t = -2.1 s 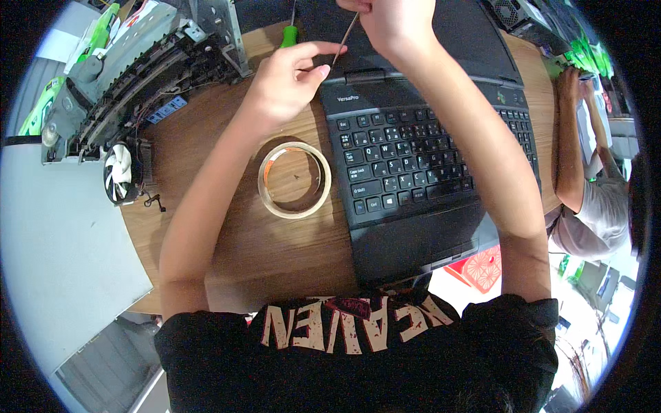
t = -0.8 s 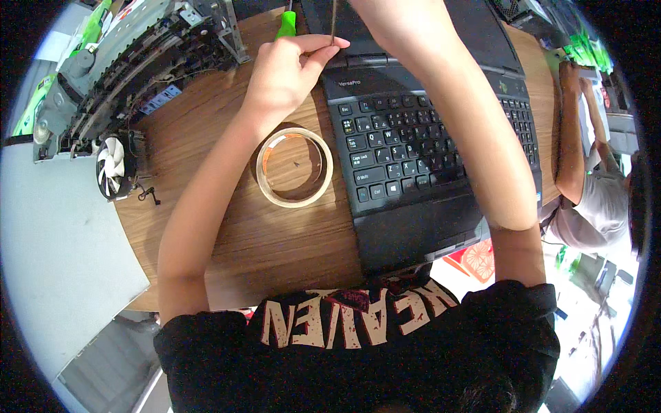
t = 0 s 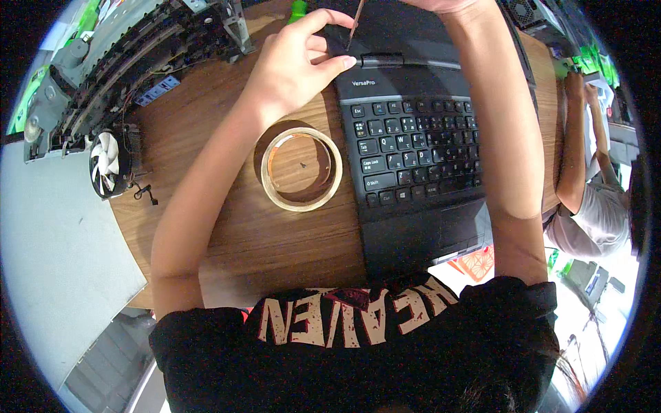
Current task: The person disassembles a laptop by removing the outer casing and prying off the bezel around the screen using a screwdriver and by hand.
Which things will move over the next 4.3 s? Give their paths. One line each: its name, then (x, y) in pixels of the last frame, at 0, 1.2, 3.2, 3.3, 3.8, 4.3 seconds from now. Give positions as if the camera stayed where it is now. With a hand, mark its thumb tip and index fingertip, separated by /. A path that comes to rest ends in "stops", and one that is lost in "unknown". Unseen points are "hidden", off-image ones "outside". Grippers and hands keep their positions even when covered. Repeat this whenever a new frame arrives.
left hand: (343, 63)/(347, 33) (337, 45)/(343, 42) (351, 20)/(344, 16) (350, 20)/(343, 14) (348, 24)/(350, 16) (352, 21)/(339, 13)

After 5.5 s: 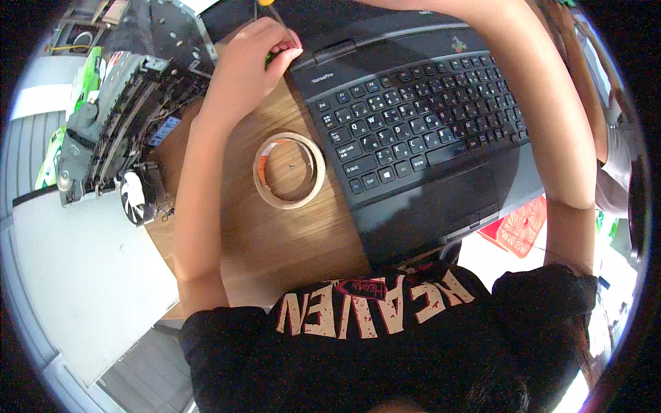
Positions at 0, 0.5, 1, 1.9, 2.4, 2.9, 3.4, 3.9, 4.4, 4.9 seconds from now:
orange-handled screwdriver: (272, 7) outside outside outside outside outside outside outside outside outside
left hand: (296, 50)/(291, 46) (290, 167)/(279, 160) (293, 194)/(285, 184) (272, 1)/outside (281, 3)/outside (282, 0)/outside outside outside outside outside

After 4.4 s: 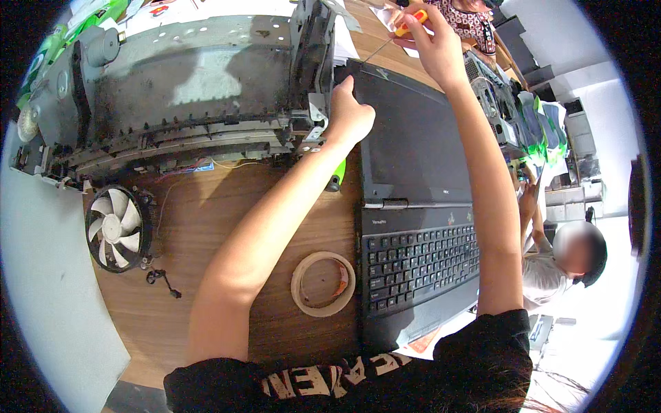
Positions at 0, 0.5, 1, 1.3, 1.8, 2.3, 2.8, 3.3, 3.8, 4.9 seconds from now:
orange-handled screwdriver: (399, 32) (414, 58) (415, 56) (405, 35) (395, 32) (397, 34) (405, 33) (402, 32) (402, 33) (396, 32)
right hand: (408, 16)/(413, 15) (430, 51)/(429, 47) (429, 48)/(430, 45) (414, 23)/(422, 22) (406, 22)/(411, 19) (403, 7)/(414, 16) (413, 20)/(413, 14) (418, 14)/(411, 7) (423, 12)/(419, 18) (413, 5)/(410, 6)

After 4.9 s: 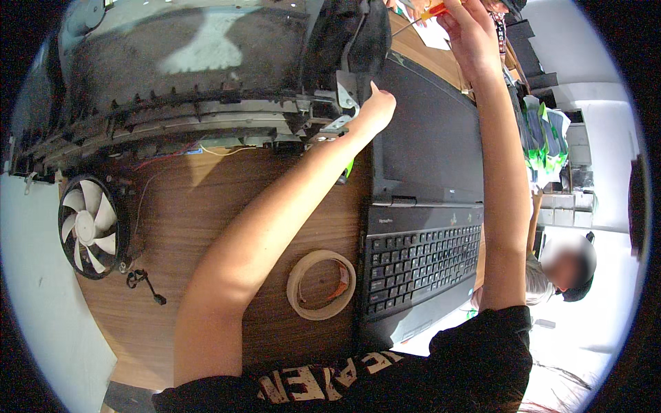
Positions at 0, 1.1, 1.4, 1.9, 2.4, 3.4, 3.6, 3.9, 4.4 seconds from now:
orange-handled screwdriver: (423, 17) (409, 21) (408, 20) (410, 21) (413, 20) (422, 22) (420, 22) stops
left hand: (375, 93)/(359, 57) (366, 90)/(357, 62) (366, 90)/(357, 63) (367, 90)/(359, 62) (366, 90)/(358, 62) (368, 90)/(355, 61) (368, 89)/(357, 59) (368, 89)/(356, 61) (361, 88)/(356, 59)
right hand: outside outside outside outside/(441, 3) (436, 7)/outside (439, 12)/(453, 1) (436, 14)/(451, 1) (432, 9)/outside (431, 0)/outside

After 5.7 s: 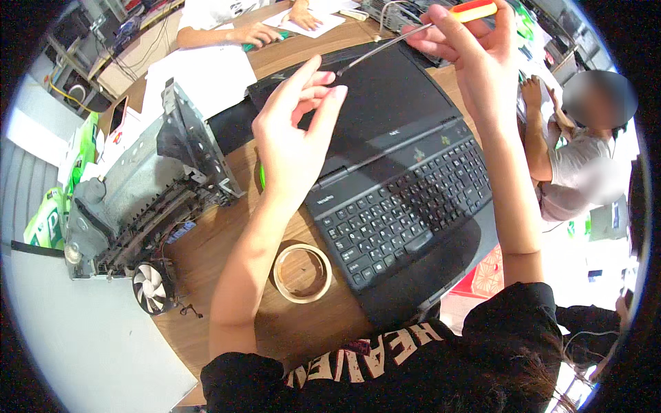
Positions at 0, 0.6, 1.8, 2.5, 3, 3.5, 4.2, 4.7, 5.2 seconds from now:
orange-handled screwdriver: (432, 25) (521, 92) (411, 32) (406, 35) (403, 34) (392, 36) (392, 42) stops
small black screw: (339, 73) (303, 249) hidden hidden hidden hidden hidden hidden hidden
left hand: (337, 93)/(320, 62) (302, 251)/(296, 246) (252, 255)/(254, 242) (256, 189)/(251, 163) (268, 181)/(252, 151) (272, 178)/(254, 146) (269, 172)/(250, 147) (268, 174)/(251, 146) (272, 171)/(260, 140)
right hand: (435, 8)/outside (530, 92)/(541, 73) (426, 18)/(439, 20) (413, 26)/(424, 14) (409, 17)/(418, 3) outside (382, 15)/(378, 9) (390, 2)/(393, 0) (395, 13)/(395, 9)

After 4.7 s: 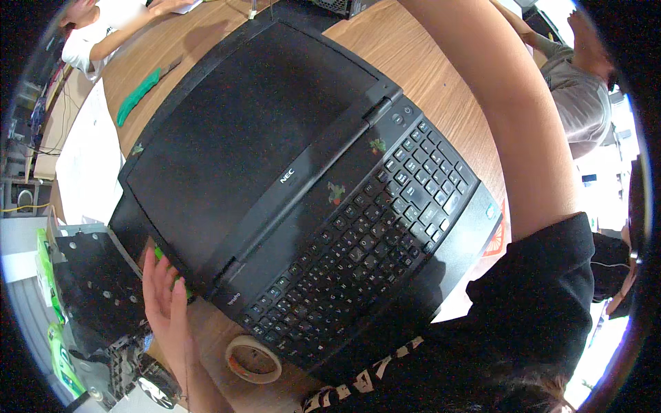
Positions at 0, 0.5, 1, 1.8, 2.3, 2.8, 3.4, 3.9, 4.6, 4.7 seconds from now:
left hand: (176, 280)/(149, 251) (177, 277)/(150, 245) (201, 16)/(200, 2) outside outside outside outside outside outside outside

